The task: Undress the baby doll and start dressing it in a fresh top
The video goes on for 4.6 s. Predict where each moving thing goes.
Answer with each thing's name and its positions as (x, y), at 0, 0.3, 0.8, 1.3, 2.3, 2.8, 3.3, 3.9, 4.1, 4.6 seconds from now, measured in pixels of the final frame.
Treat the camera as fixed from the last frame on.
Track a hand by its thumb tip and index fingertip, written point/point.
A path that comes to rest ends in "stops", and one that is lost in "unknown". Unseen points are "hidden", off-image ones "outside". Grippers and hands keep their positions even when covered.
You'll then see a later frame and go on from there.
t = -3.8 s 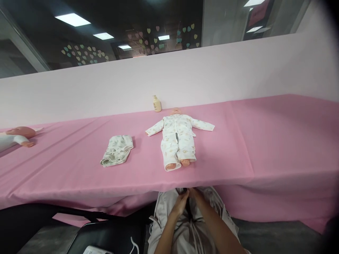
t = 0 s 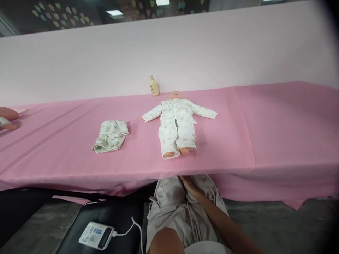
right hand: (181, 175)/(176, 173) (181, 175)/(176, 175) (184, 222)/(168, 223) (178, 97)/(175, 95) (178, 98)/(176, 93) (179, 101)/(177, 102) (180, 103)/(179, 104) (178, 100)/(175, 102) (174, 97)/(175, 100) (176, 105)/(178, 106)

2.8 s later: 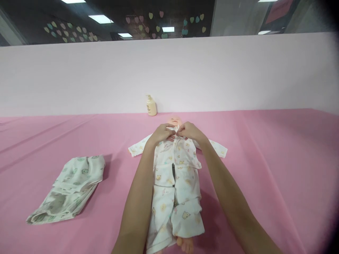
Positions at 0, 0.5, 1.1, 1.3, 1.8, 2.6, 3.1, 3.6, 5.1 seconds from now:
left hand: (175, 132)/(175, 126) (173, 135)/(173, 125) (171, 129)/(176, 125) (170, 130)/(176, 128) (174, 140)/(175, 137) (168, 146)/(176, 140) (168, 144)/(174, 137) (168, 144)/(174, 136) (167, 135)/(170, 132)
right hand: (180, 134)/(178, 135) (181, 136)/(179, 138) (178, 134)/(175, 137) (173, 132)/(174, 136) (176, 142)/(178, 144) (179, 148)/(179, 146) (174, 146)/(174, 147) (177, 146)/(176, 148) (174, 132)/(179, 140)

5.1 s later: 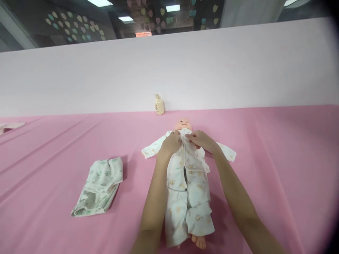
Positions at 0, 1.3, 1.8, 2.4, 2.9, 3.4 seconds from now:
white baby pants with yellow print: (188, 202) (188, 208) (188, 209) (189, 219) (187, 230) (193, 241)
left hand: (179, 140)/(181, 136) (180, 173)/(181, 164) (184, 185)/(182, 176) (183, 211)/(183, 192) outside/(183, 206) outside/(194, 225)
right hand: (185, 137)/(190, 146) (191, 174)/(187, 161) (190, 184)/(193, 175) (193, 218)/(192, 197) outside/(194, 201) outside/(197, 217)

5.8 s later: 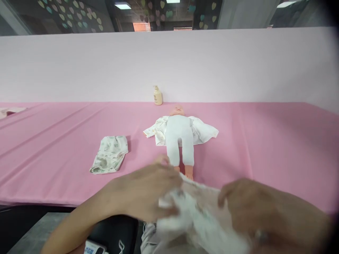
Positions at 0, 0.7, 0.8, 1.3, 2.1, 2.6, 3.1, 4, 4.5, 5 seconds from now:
white baby pants with yellow print: (199, 215) (185, 160) (183, 159) (189, 150) (188, 147) (183, 149) (183, 153) stops
left hand: (180, 199)/(176, 187) (169, 164)/(155, 158) (180, 160)/(170, 153) (175, 134)/(175, 134) (173, 128)/(173, 126) (170, 125)/(166, 125) (173, 123)/(169, 124) (183, 130)/(181, 126) (181, 126)/(180, 125) (172, 121)/(179, 121)
right hand: (247, 251)/(256, 234) (192, 132)/(198, 135) (192, 128)/(200, 131) (208, 118)/(213, 120) (208, 117)/(209, 105) (204, 116)/(207, 108) (200, 115)/(202, 111) (189, 127)/(189, 127) (188, 132)/(185, 125) (187, 127)/(186, 126)

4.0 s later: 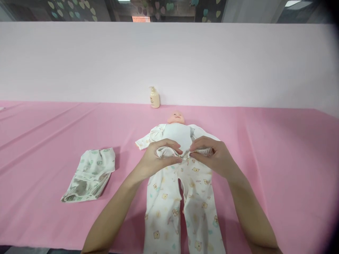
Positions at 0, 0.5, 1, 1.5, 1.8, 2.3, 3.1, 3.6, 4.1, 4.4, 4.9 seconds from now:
white baby pants with yellow print: (182, 198) (181, 200) (181, 202) (184, 208) (184, 207) (183, 253) hidden (174, 250) (172, 184) (172, 198) (157, 219)
left hand: (183, 159)/(180, 150) (181, 153)/(179, 150) (168, 154)/(178, 148) (186, 163)/(190, 155) (177, 159)/(178, 151) (170, 199)/(176, 190) unknown
right hand: (191, 154)/(190, 153) (190, 161)/(185, 150) (188, 154)/(187, 153) (187, 159)/(190, 160) (193, 162)/(190, 152) (204, 191)/(203, 182) unknown

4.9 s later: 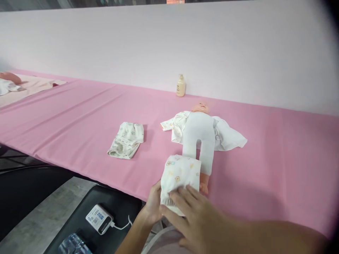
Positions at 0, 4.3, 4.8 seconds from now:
white baby pants with yellow print: (180, 180) (147, 113) (147, 113)
right hand: (176, 228)/(162, 204) (177, 228)/(183, 234) (179, 226)/(183, 234)

